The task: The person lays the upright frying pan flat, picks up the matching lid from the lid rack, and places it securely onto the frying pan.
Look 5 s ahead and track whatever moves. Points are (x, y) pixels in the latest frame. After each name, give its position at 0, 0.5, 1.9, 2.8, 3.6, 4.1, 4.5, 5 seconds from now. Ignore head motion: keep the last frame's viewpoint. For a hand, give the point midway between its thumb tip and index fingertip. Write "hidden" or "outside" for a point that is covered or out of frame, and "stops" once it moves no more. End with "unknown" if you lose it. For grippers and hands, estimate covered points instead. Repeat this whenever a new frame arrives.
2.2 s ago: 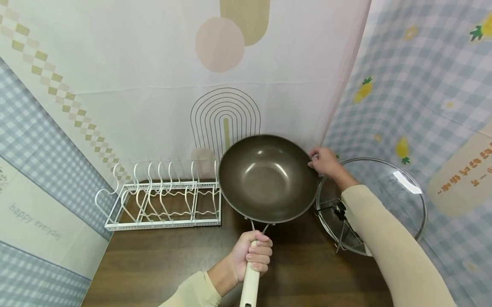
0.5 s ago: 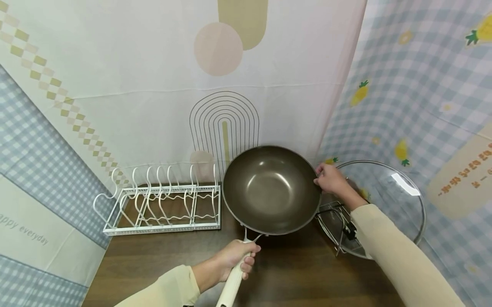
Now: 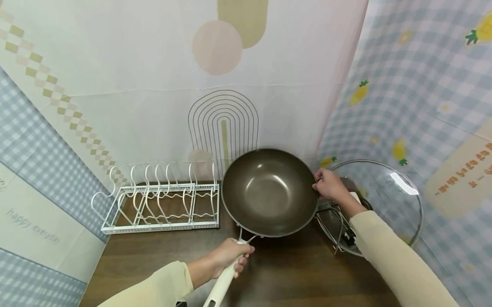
dark frying pan with cream handle: (270, 194) (268, 200) (265, 208) (265, 213) (265, 215) stops
left hand: (252, 254) (246, 258) (232, 259) (227, 257) (221, 252) (220, 251) (219, 250) (218, 247)
right hand: (316, 182) (316, 188) (311, 208) (310, 217) (308, 223) (308, 227) stops

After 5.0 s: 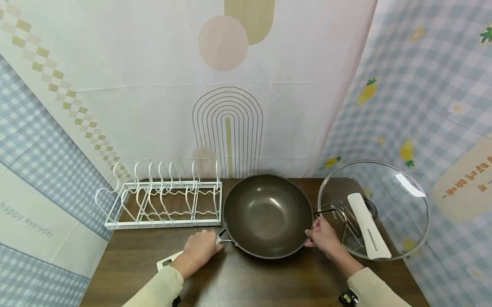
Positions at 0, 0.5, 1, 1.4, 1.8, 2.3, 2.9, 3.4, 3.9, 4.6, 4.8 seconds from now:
left hand: (220, 245) (220, 243) (220, 242) (220, 242) (221, 243) (220, 242) (220, 240) (219, 240) (220, 236) (226, 222) (228, 222)
right hand: (311, 230) (310, 232) (310, 235) (310, 237) (310, 238) (310, 238) (310, 240) (309, 241) (309, 240) (313, 237) (313, 233)

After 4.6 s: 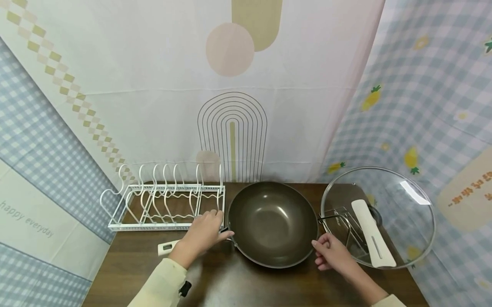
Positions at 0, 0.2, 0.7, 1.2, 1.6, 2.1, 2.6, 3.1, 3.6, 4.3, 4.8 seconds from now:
left hand: (229, 226) (231, 226) (241, 226) (253, 226) (265, 226) (279, 227) (290, 227) (298, 226) (309, 225) (326, 221) (337, 219)
right hand: (316, 242) (317, 238) (324, 229) (333, 223) (338, 222) (349, 220) (360, 221) (369, 221) (375, 224) (378, 224) (382, 227)

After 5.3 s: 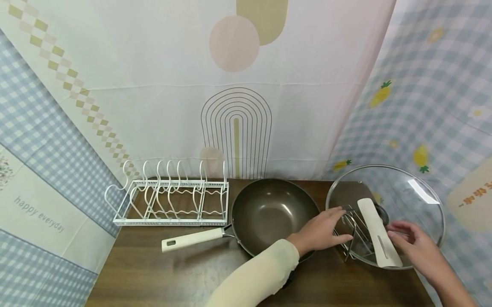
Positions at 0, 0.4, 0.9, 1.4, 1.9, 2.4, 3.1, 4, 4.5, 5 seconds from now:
left hand: (350, 223) (357, 227) (361, 231) (361, 235) stops
right hand: (392, 226) (395, 228) (393, 230) (388, 232) (385, 230) (377, 234) (366, 234) stops

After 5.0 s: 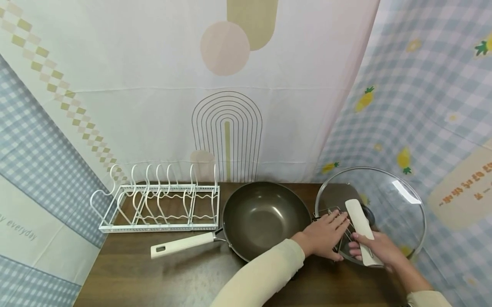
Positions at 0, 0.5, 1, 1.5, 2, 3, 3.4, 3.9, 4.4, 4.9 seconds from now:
glass lid with cream handle: (371, 217) (370, 217) (371, 217) (373, 217) (378, 215) (387, 208) (391, 204) (398, 201) (406, 195) (400, 194)
right hand: (353, 235) (353, 235) (353, 235) (356, 236) (360, 233) (368, 230) (371, 226) (379, 224) (388, 221) (385, 219)

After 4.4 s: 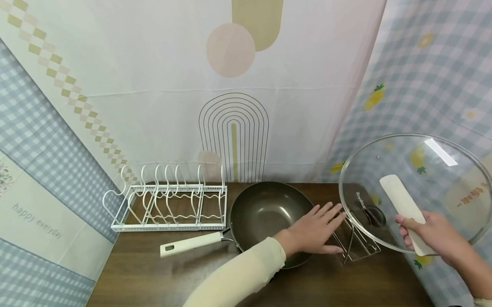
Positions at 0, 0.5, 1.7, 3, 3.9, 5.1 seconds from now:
glass lid with cream handle: (416, 194) (409, 194) (379, 198) (350, 204) (327, 207) (304, 215)
left hand: (346, 232) (335, 227) (309, 224) (264, 222) (229, 226) (220, 239)
right hand: (397, 221) (394, 219) (372, 222) (350, 226) (331, 226) (309, 230)

